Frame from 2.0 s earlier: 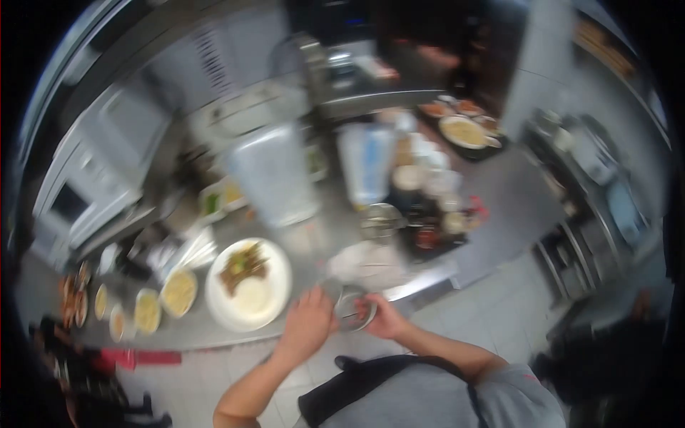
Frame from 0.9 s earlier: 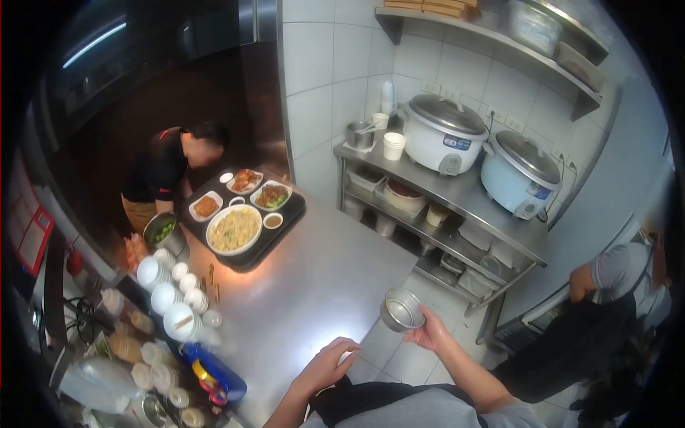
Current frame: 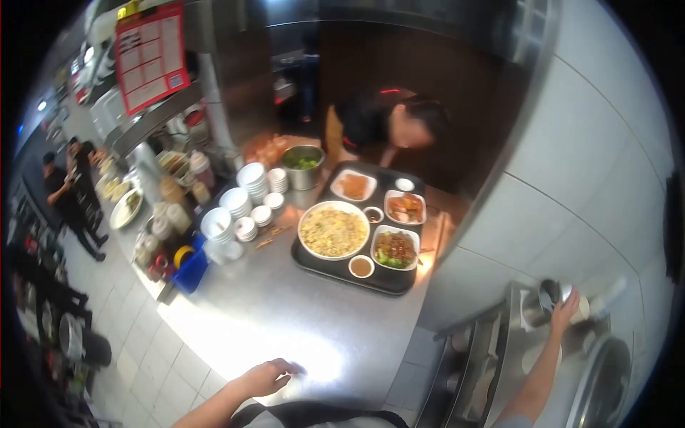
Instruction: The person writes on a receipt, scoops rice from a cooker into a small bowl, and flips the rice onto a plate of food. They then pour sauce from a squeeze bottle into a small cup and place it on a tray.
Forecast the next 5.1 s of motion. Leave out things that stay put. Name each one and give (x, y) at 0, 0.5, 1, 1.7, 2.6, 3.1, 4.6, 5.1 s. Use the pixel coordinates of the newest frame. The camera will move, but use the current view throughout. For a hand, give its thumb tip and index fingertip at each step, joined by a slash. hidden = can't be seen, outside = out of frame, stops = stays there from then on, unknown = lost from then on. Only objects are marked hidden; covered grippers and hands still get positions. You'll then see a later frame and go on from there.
small metal bowl: (564, 296) (544, 297) hidden hidden hidden hidden hidden hidden
left hand: (289, 378)/(301, 371) (270, 390)/(278, 384) (138, 391)/(140, 385) (92, 327)/(95, 323) (115, 212)/(116, 209) (121, 204)/(125, 199) (122, 206)/(125, 201) unknown
right hand: (563, 303)/(575, 287) (526, 304)/(536, 292) (238, 349)/(240, 337) (113, 278)/(114, 276) (117, 226)/(120, 226) (132, 209)/(134, 209) (130, 229)/(133, 228) unknown

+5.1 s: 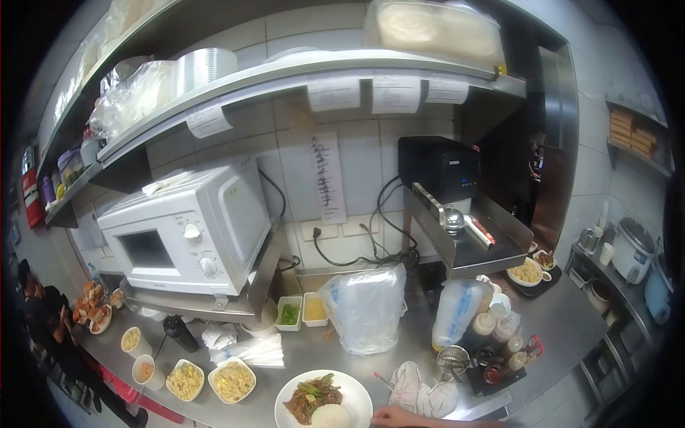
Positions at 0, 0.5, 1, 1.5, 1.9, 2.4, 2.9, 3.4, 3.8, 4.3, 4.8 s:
white plate of stir-fry and rice: (323, 407) (325, 408) (325, 408) (325, 408) (325, 408) (325, 408) (325, 408) (325, 408) (325, 409) (326, 411) (423, 384)
wooden clothespin: hidden hidden hidden hidden hidden hidden outside (238, 424) (252, 412) (256, 411) (377, 360)

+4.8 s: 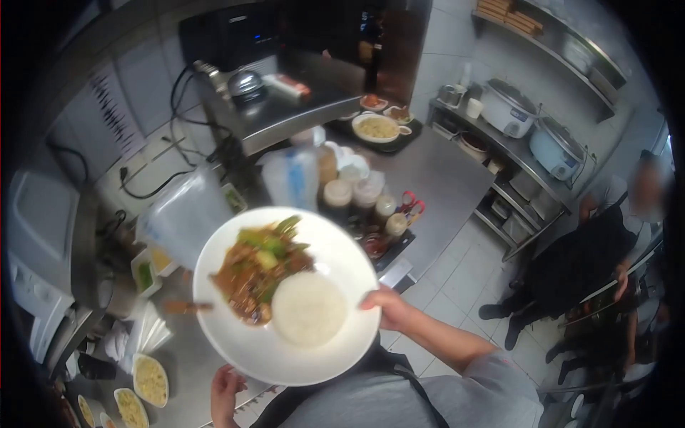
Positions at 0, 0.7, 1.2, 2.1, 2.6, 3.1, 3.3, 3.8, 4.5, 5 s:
white plate of stir-fry and rice: (287, 295) (461, 189) (433, 156) stops
wooden clothespin: (188, 307) (435, 167) (446, 141) stops
bunch of wooden clothespins: hidden (365, 153) (365, 153) (371, 150) hidden hidden hidden hidden hidden (354, 172)
pen with red cap: (254, 298) (254, 298) (254, 298) (254, 298) (254, 298) (254, 298) (254, 298) (254, 298) (234, 267) (408, 205)
left hand: (229, 376)/(228, 368) (308, 302)/(300, 294) (314, 292)/(306, 290) (312, 301)/(302, 300) (308, 313)/(297, 309) (224, 390)/(219, 384) (195, 405)/(191, 397) (203, 373)/(202, 363) (252, 347)/(250, 336) (301, 310)/(296, 302)
right hand: (358, 310)/(337, 286) (473, 206)/(472, 201) (397, 165)/(395, 168) (368, 154)/(370, 149) (364, 151)/(359, 145) (355, 267)/(327, 268) (272, 334)/(263, 320) (250, 294)/(251, 290) (257, 268)/(248, 258) (424, 206)/(415, 197)

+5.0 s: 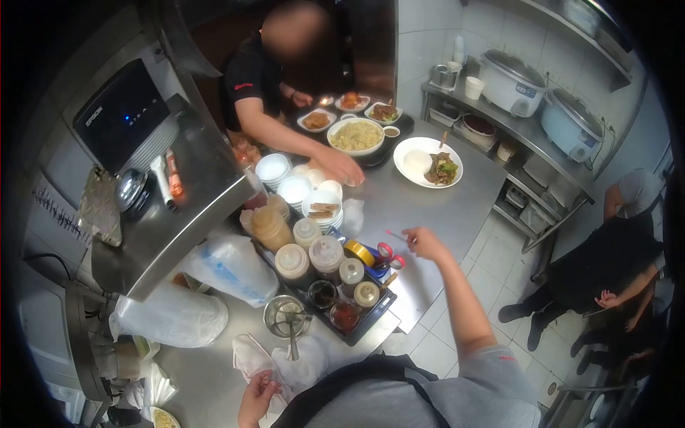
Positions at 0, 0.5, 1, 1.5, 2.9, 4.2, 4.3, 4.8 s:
squeeze bottle of brown sauce: (252, 224) (252, 224) (252, 224) (252, 224) (252, 224) (252, 149) (281, 100) (411, 194)
left hand: (274, 385)/(270, 374) (279, 376)/(255, 358) (267, 382)/(262, 369) (280, 380)/(262, 365) (299, 355)/(278, 346) stops
right hand: (413, 246)/(402, 233) (417, 245)/(413, 234) (411, 363)/(407, 355) (408, 341)/(398, 328) (277, 192)/(273, 184) (268, 146)/(245, 117) (297, 107)/(282, 71) (412, 204)/(411, 193)

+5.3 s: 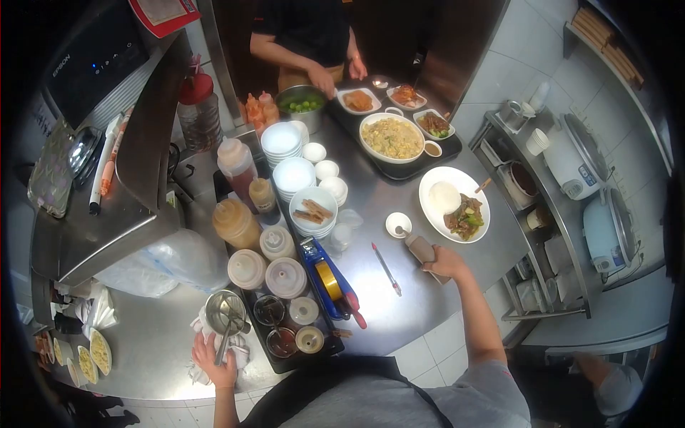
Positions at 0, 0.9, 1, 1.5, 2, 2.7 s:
squeeze bottle of brown sauce: (427, 257) (426, 232) (411, 215) hidden hidden hidden
right hand: (423, 269)/(432, 255) (416, 246)/(414, 229) (408, 227)/(400, 209) (236, 172)/(237, 161) (217, 204)/(207, 194) (239, 238)/(224, 193)

